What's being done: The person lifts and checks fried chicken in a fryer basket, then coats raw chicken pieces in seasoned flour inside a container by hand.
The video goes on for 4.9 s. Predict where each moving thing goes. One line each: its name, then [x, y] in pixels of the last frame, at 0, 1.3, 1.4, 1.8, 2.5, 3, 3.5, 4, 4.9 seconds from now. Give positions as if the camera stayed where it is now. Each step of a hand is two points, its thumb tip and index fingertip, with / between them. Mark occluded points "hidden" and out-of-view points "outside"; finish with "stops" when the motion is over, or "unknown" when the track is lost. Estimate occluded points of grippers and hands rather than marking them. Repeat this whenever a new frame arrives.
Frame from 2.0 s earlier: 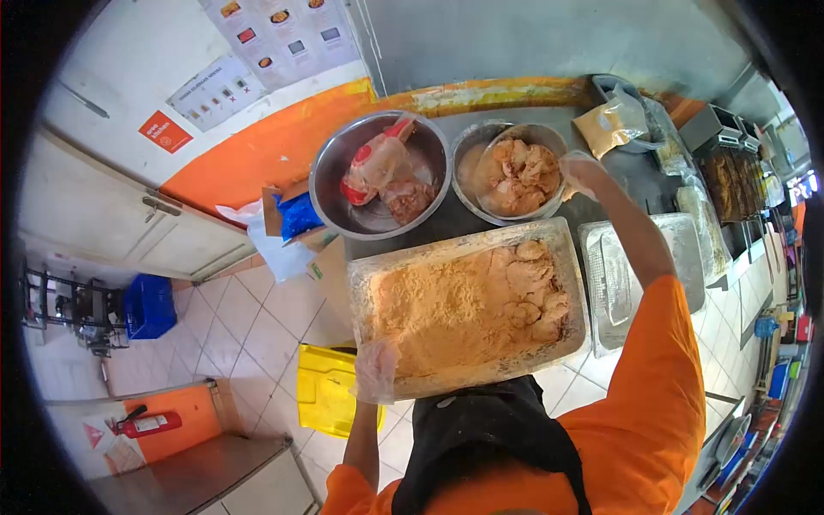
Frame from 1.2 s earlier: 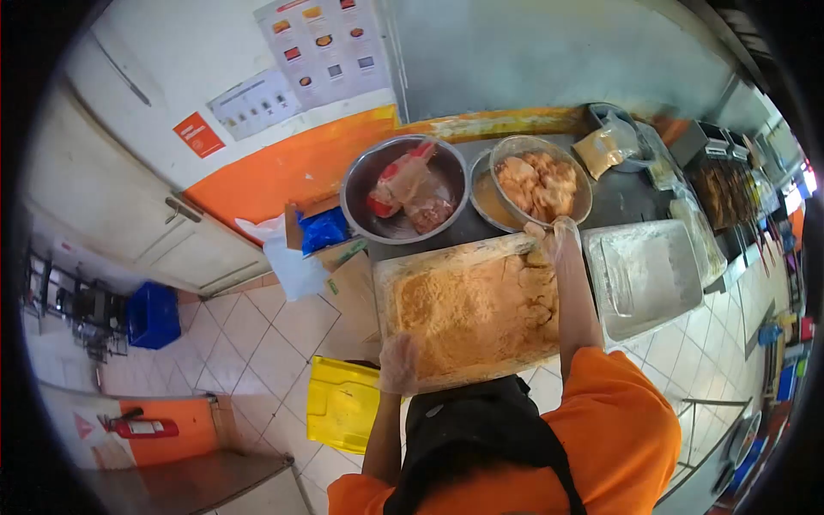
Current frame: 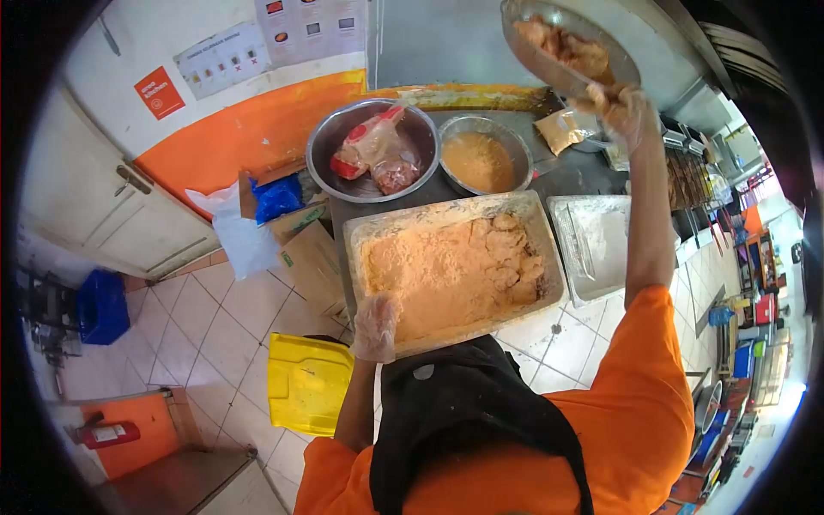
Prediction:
round wire mesh strainer: [569, 54] [507, 239] [495, 254] [465, 258] [448, 263] [485, 249] [525, 151] [507, 154] [483, 160]
batch of raw chicken pieces: [566, 49] [512, 241] [495, 257] [464, 256] [447, 274] [442, 287] stops
left hand: [390, 308]/[386, 298] [381, 306]/[379, 298] [380, 307]/[380, 300] [380, 308]/[383, 303] [374, 306]/[378, 301] [380, 307]/[382, 306] [384, 302]/[382, 297] [402, 253]/[388, 248] [404, 244]/[398, 241]
right hand: [593, 105]/[600, 103] [519, 188]/[497, 169] [501, 208]/[480, 194] [441, 220]/[435, 211] [415, 224]/[414, 217] [454, 191]/[452, 184] [568, 131]/[565, 120] [538, 138]/[541, 138] [458, 250]/[456, 253]

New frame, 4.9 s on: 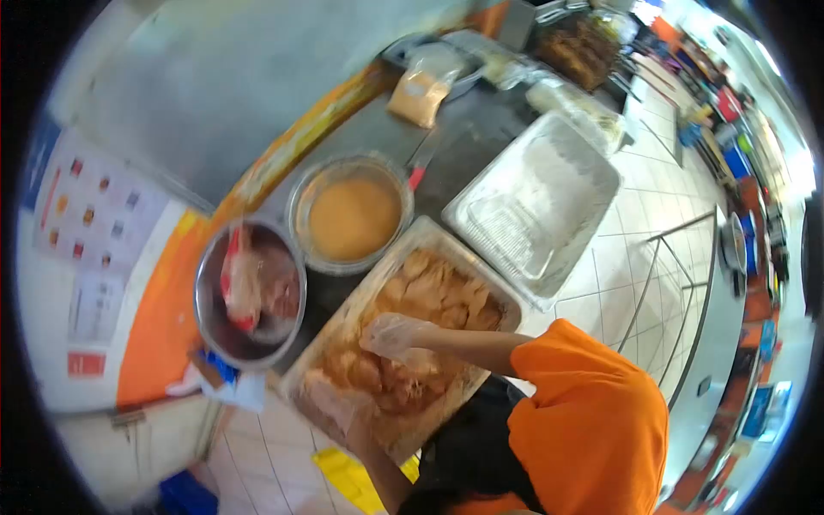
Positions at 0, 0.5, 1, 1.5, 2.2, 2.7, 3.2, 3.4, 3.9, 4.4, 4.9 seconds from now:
batch of raw chicken pieces: [393, 376] [392, 377] [391, 369] [398, 379] [408, 363] [400, 366] [401, 364] [397, 369] [395, 370] [395, 368] [385, 373]
left hand: [333, 371]/[328, 365] [326, 360]/[332, 360] [358, 406]/[345, 398] [354, 384]/[350, 382] [401, 416]/[400, 409] [403, 404]/[398, 394] [364, 379]/[375, 378] [360, 380]/[352, 375] [327, 355]/[325, 356] [354, 389]/[342, 387] [355, 392]/[348, 381]
right hand: [380, 353]/[382, 350] [352, 348]/[351, 347] [395, 335]/[391, 324] [374, 366]/[362, 352] [451, 364]/[459, 356] [416, 361]/[414, 362] [379, 344]/[389, 337] [392, 361]/[388, 349] [347, 335]/[355, 330] [374, 332]/[393, 321] [385, 367]/[387, 359]

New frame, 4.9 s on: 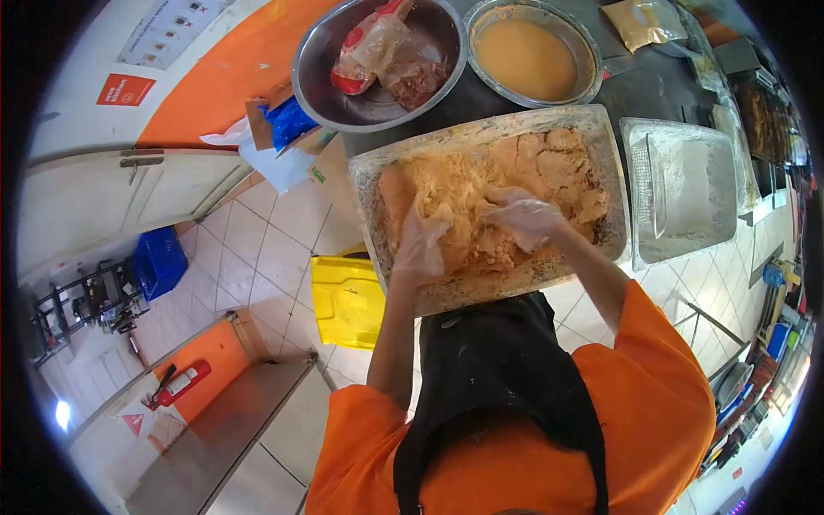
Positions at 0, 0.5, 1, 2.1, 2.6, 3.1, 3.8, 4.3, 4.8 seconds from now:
batch of raw chicken pieces: [466, 216] [472, 223] [494, 225] [473, 215] [469, 208] [470, 217] [458, 218] [469, 224] [473, 222]
left hand: [442, 213]/[436, 199] [423, 173]/[414, 175] [466, 230]/[455, 205] [441, 223]/[443, 213] [436, 203]/[441, 207] [412, 201]/[396, 200] [418, 207]/[400, 197] [446, 227]/[439, 200] [409, 173]/[403, 179]
right hand: [486, 208]/[484, 202] [442, 172]/[443, 169] [523, 208]/[519, 184] [478, 209]/[484, 200] [497, 182]/[496, 185] [511, 159]/[513, 157] [476, 196]/[457, 180] [461, 187]/[454, 182] [482, 161]/[471, 157]

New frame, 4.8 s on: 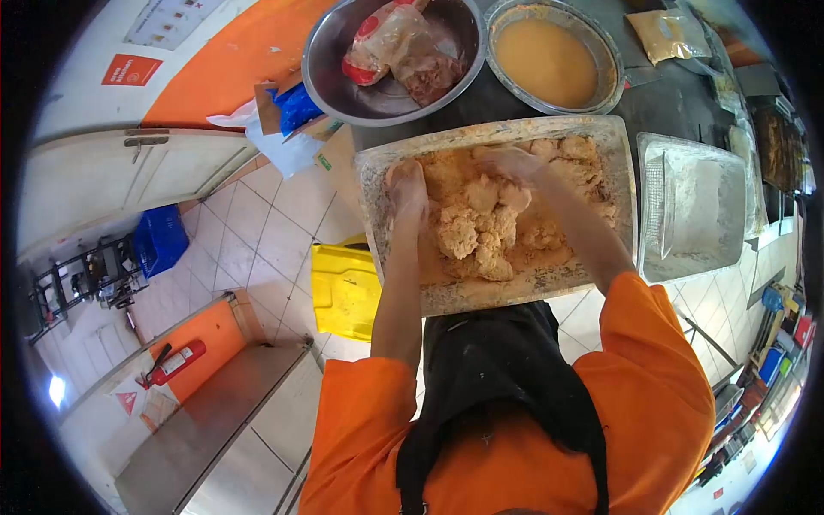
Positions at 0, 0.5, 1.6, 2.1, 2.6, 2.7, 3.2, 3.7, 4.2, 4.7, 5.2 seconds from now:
left hand: [417, 170]/[410, 175] [431, 209]/[427, 205] [449, 218]/[449, 209] [421, 164]/[418, 168] [436, 212]/[448, 213] [437, 212]/[447, 211] [463, 237]/[461, 211] [414, 181]/[397, 189] [442, 229]/[429, 208] [452, 248]/[434, 238] [447, 246]/[425, 221]
right hand: [493, 163]/[482, 158] [528, 173]/[509, 162] [488, 220]/[477, 202] [461, 184]/[451, 174] [481, 209]/[474, 204] [477, 216]/[464, 206] [499, 214]/[503, 198] [499, 161]/[489, 159] [527, 200]/[513, 191] [519, 253]/[520, 244] [502, 250]/[514, 229]

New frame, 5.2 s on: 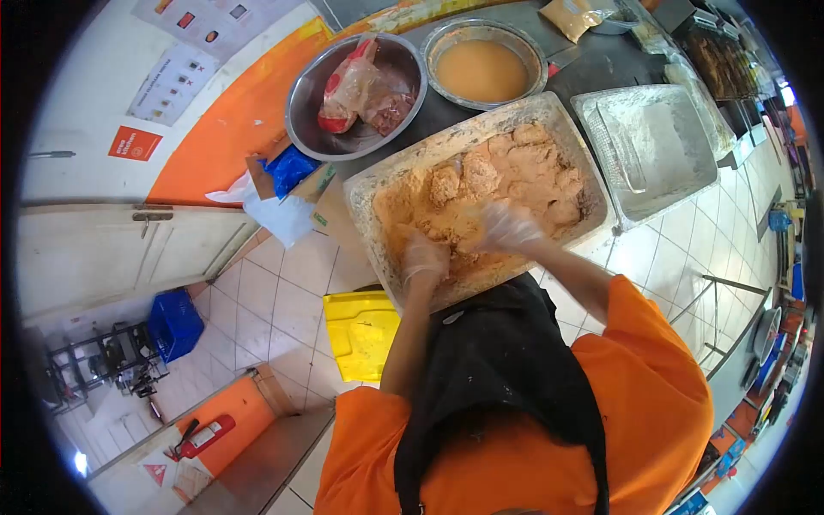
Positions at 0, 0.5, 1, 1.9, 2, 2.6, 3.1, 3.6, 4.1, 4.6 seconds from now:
batch of raw chicken pieces: [463, 212] [482, 208] [486, 196] stops
left hand: [437, 246]/[413, 229] [464, 241]/[439, 226] [461, 207]/[471, 203] [478, 188]/[463, 187] [481, 189]/[466, 185] [502, 177]/[498, 180] [494, 165]/[496, 166] [471, 172]/[478, 174] [481, 181]/[489, 180] [422, 202]/[439, 193]
right hand: [485, 233]/[491, 213] [519, 197]/[524, 170] [471, 205]/[461, 207] [476, 198]/[469, 203] [485, 198]/[479, 202] [517, 205]/[518, 210] [571, 164]/[562, 155] [508, 205]/[506, 188] [485, 164]/[485, 161] [460, 202]/[454, 186]

